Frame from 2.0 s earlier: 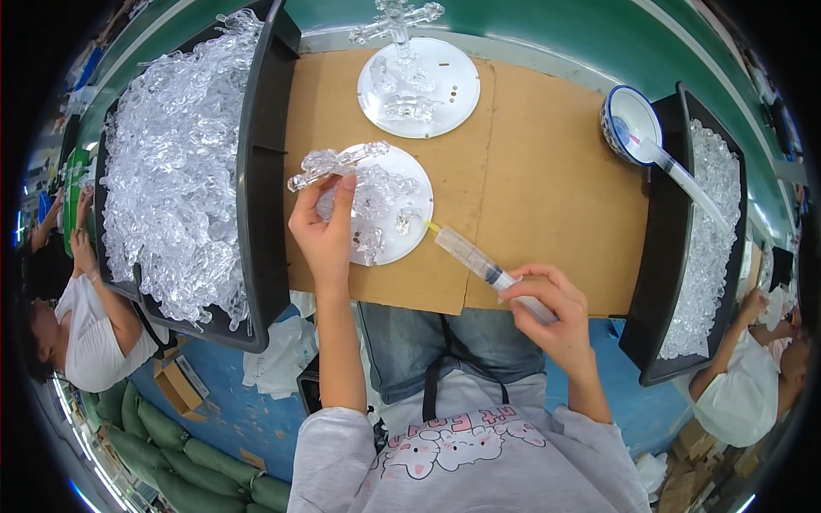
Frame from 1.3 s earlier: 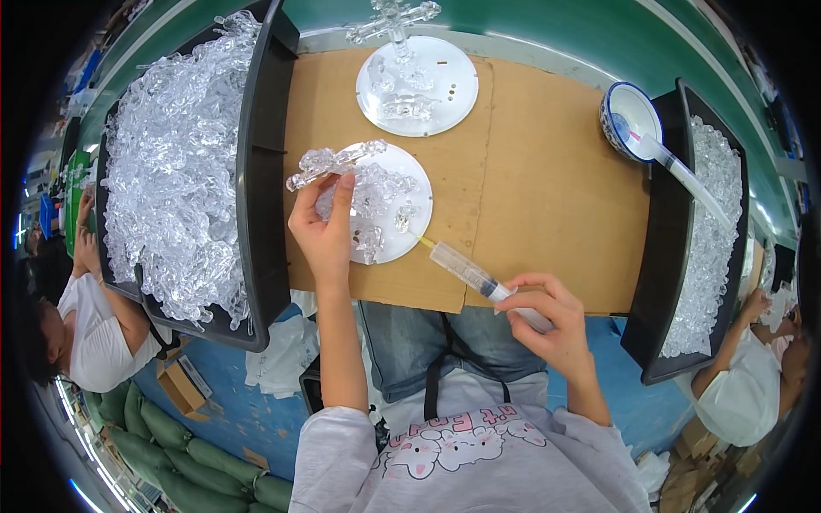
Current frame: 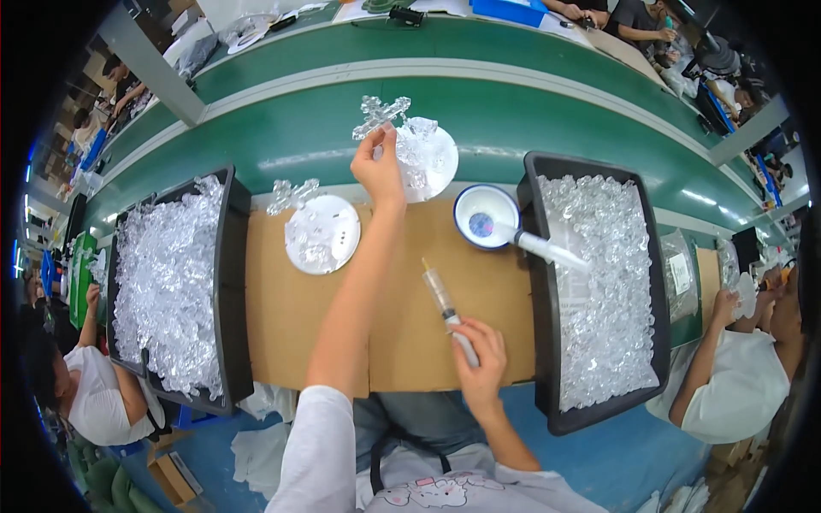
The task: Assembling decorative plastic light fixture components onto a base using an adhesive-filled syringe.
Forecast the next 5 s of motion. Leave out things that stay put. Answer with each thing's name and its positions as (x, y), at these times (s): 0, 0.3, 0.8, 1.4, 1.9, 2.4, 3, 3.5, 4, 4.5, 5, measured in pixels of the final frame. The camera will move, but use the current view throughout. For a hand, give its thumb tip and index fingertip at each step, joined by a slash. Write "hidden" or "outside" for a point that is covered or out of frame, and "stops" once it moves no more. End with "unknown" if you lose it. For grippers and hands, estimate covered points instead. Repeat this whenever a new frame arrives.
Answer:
white round base with clear cross: (417, 153) (431, 142) (441, 170) stops
white round base with clear cross: (318, 230) (318, 230) (318, 230) (317, 299) (298, 309) (312, 304) stops
clear plastic figurine: hidden hidden hidden hidden (198, 245) (302, 376) (320, 318) (341, 272) (339, 278) (341, 278) (330, 283)
left hand: (394, 130)/(387, 129) (415, 120)/(406, 117) (306, 211)/(271, 194) (314, 268)/(304, 251) (299, 360)/(282, 345) (335, 394)/(326, 346) (309, 363)/(322, 320) (320, 347)/(290, 321) (321, 344)/(290, 320) unknown
right hand: (461, 341)/(460, 328) (453, 344)/(455, 326) (471, 373)/(479, 345) (237, 307)/(234, 283) (198, 255)/(197, 238) (302, 392)/(265, 357) (334, 325)/(339, 304) (331, 263)/(343, 263) (329, 272)/(340, 266) (332, 277)/(342, 267) (321, 289)/(328, 274)

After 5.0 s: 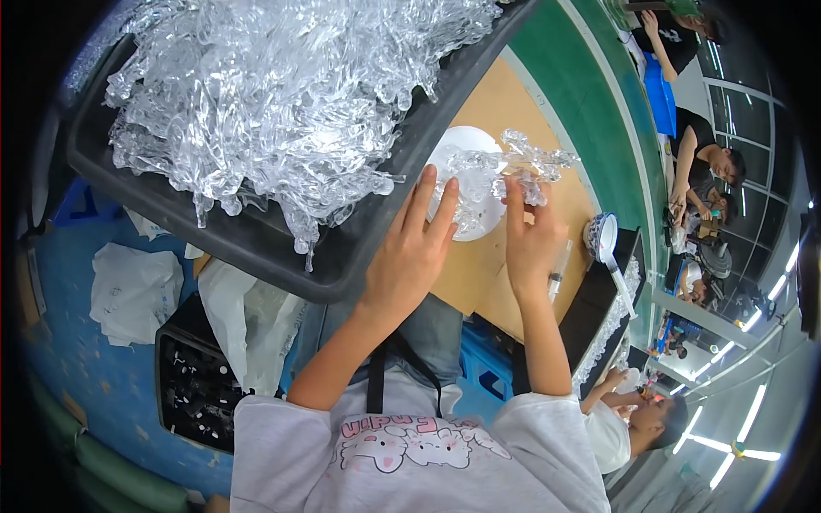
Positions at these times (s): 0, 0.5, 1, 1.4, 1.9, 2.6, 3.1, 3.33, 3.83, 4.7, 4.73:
white round base with clear cross: (470, 181) (470, 181) (470, 181) (470, 181) (470, 181) (470, 181) (470, 181) (470, 181) (475, 194) (491, 215) (493, 218)
syringe with yellow needle: (559, 272) (559, 272) (559, 272) (559, 272) (559, 272) (559, 272) (559, 272) (559, 272) (559, 272) (539, 311) (538, 313)
small clear plastic piece: hidden hidden hidden hidden (598, 290) (508, 351) (509, 226) (494, 222) (496, 223) (523, 258) (525, 261)
left hand: (449, 229)/(456, 185) (438, 220)/(443, 179) (425, 206)/(427, 168) (435, 224)/(436, 187) (415, 243)/(420, 204) (517, 349)/(526, 328) (476, 215)/(474, 168) (486, 169)/(476, 124) (482, 167)/(472, 150) (500, 179)/(497, 159) (503, 183)/(499, 163)
right hand: (512, 186)/(519, 177) (500, 178)/(507, 173) (491, 206)/(517, 189) (607, 307)/(613, 301) (592, 289)/(598, 286) (505, 355)/(503, 332) (500, 230)/(509, 226) (490, 223)/(499, 224) (500, 241)/(515, 229) (535, 341)/(550, 331) (535, 341)/(549, 332)

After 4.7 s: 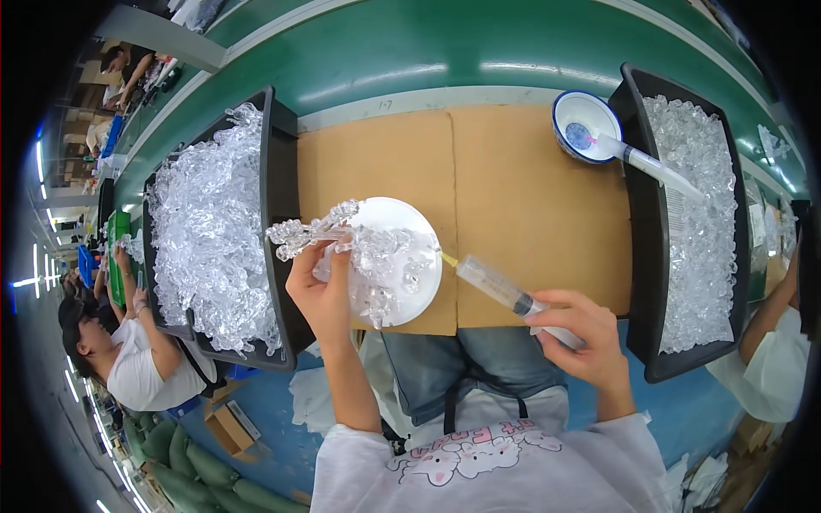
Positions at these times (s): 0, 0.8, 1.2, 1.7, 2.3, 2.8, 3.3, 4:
white round base with clear cross: (378, 258) (385, 273) (391, 277) (393, 285) (387, 291) (383, 295) (380, 295) (368, 288)
syringe with yellow needle: (514, 299) (514, 310) (515, 312) (512, 320) (511, 323) (509, 325) (508, 324) (501, 334)
small clear plastic piece: (412, 276) (421, 296) (426, 299) (430, 303) (421, 311) (416, 318) (412, 317) (401, 304)
left hand: (346, 239)/(336, 229) (359, 254)/(349, 249) (366, 256)/(356, 249) (369, 259)/(360, 254) (361, 268)/(351, 260) (354, 276)/(343, 267) (347, 275)/(337, 263) (332, 271)/(322, 260)
right hand: (548, 327)/(537, 315) (562, 342)/(542, 341) (566, 348)/(545, 348) (567, 358)/(548, 358) (562, 360)/(546, 357) (562, 360)/(546, 358) (565, 359)/(548, 359) (557, 365)/(538, 368)

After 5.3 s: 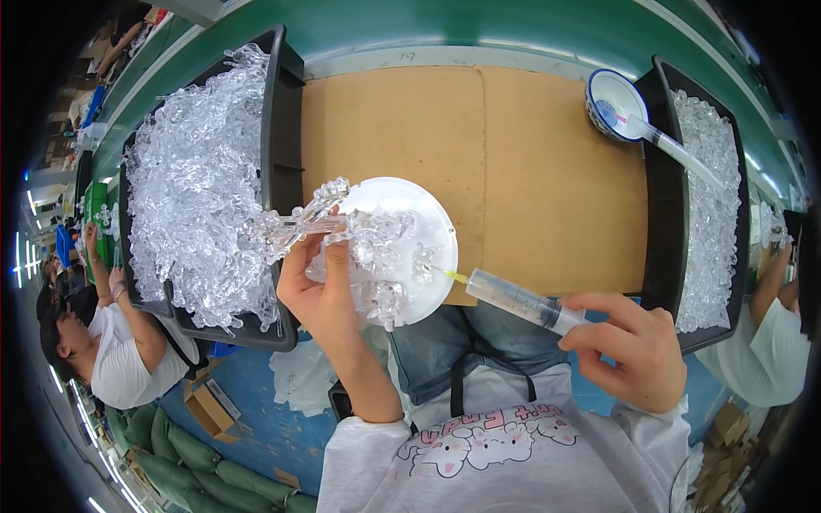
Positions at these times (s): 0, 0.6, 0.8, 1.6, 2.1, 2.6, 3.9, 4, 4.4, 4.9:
white round base with clear cross: (381, 248) (376, 245) (381, 243) (394, 181) (406, 142) (406, 142) (406, 142) (406, 142) (419, 132) outside
syringe with yellow needle: (536, 309) (531, 315) (533, 316) (576, 217) (593, 199) (597, 203) hidden hidden (595, 199) (580, 212)
small clear plastic piece: (423, 267) (419, 261) (423, 260) (429, 186) (442, 142) hidden hidden hidden hidden hidden
left hand: (340, 231)/(327, 217) (334, 229)/(322, 215) (339, 228)/(321, 208) (355, 163)/(347, 157) (403, 150)/(361, 136) (444, 145)/(419, 140) (412, 117)/(406, 105) (413, 114)/(407, 100) (363, 113)/(341, 96) outside
right hand: (591, 346)/(576, 349) (592, 352)/(576, 355) (597, 352)/(584, 353) (582, 254)/(587, 238) (566, 242)/(568, 228) (561, 248)/(561, 234) unknown

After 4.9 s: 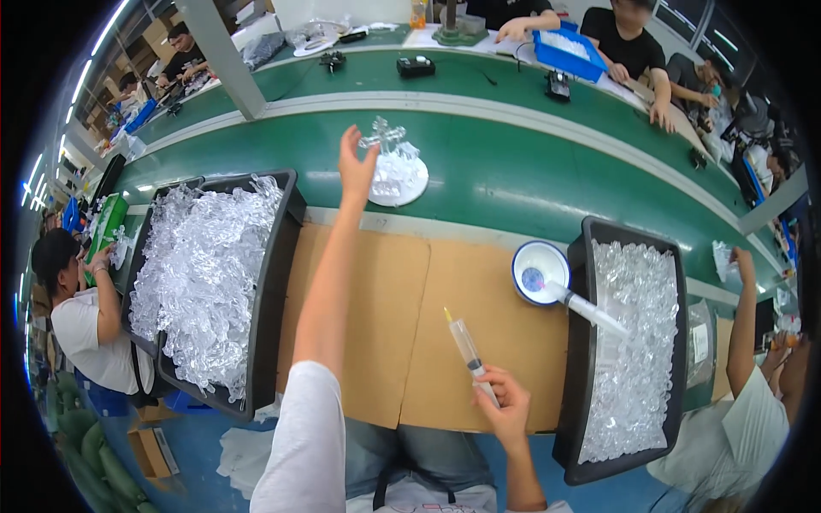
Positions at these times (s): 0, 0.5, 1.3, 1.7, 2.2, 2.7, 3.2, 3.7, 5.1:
white round base with clear cross: (394, 172) (527, 235) stops
syringe with yellow needle: (472, 360) (492, 344) (501, 339) (489, 349) stops
left hand: (381, 147)/(363, 130) (373, 219)/(365, 199) (363, 209)/(353, 192) (355, 215)/(348, 199) (356, 214)/(351, 196) (356, 218)/(350, 200) (350, 215)/(345, 199) (352, 219)/(345, 202) (361, 212)/(351, 199)
right hand: (479, 390)/(482, 379) (500, 372)/(506, 351) (516, 371)/(539, 347) (523, 385)/(537, 370) unknown

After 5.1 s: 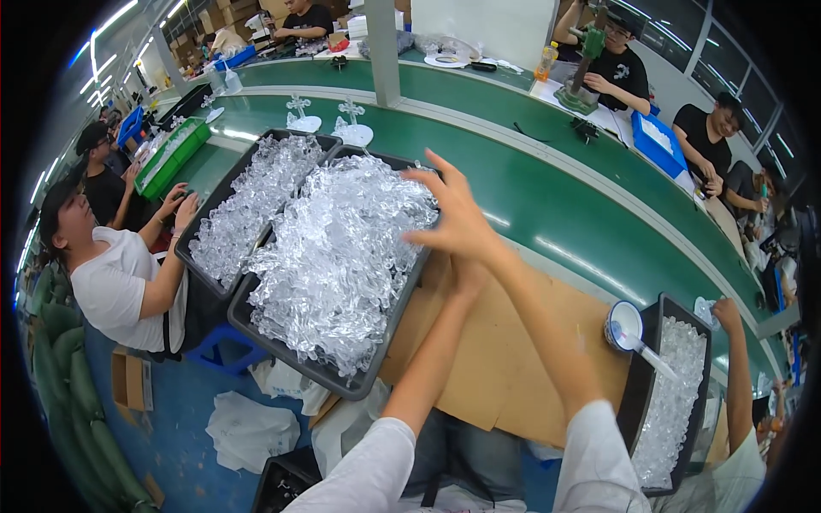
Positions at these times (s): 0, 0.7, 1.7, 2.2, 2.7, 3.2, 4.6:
bunch of clear plastic figurines: hidden (373, 171) (477, 166) (497, 240) (505, 245) (475, 250) (420, 410)
white round base with clear cross: (353, 130) (353, 130) (353, 130) (353, 130) (472, 168) (518, 297) (518, 297)
white round base with clear cross: (303, 121) (303, 121) (303, 121) (303, 121) (303, 121) (303, 121) (459, 356)
left hand: (492, 236)/(486, 221) (500, 239)/(490, 220) (471, 216)/(489, 209) (473, 223)/(505, 217) (503, 237)/(514, 230) (463, 248)/(499, 241) (401, 416)/(413, 378)
right hand: (423, 237)/(425, 179) (359, 184)/(365, 168) (479, 152)/(470, 163) (495, 247)/(498, 223) (480, 145)/(482, 134) (539, 261)/(534, 249) (475, 326)/(474, 312)

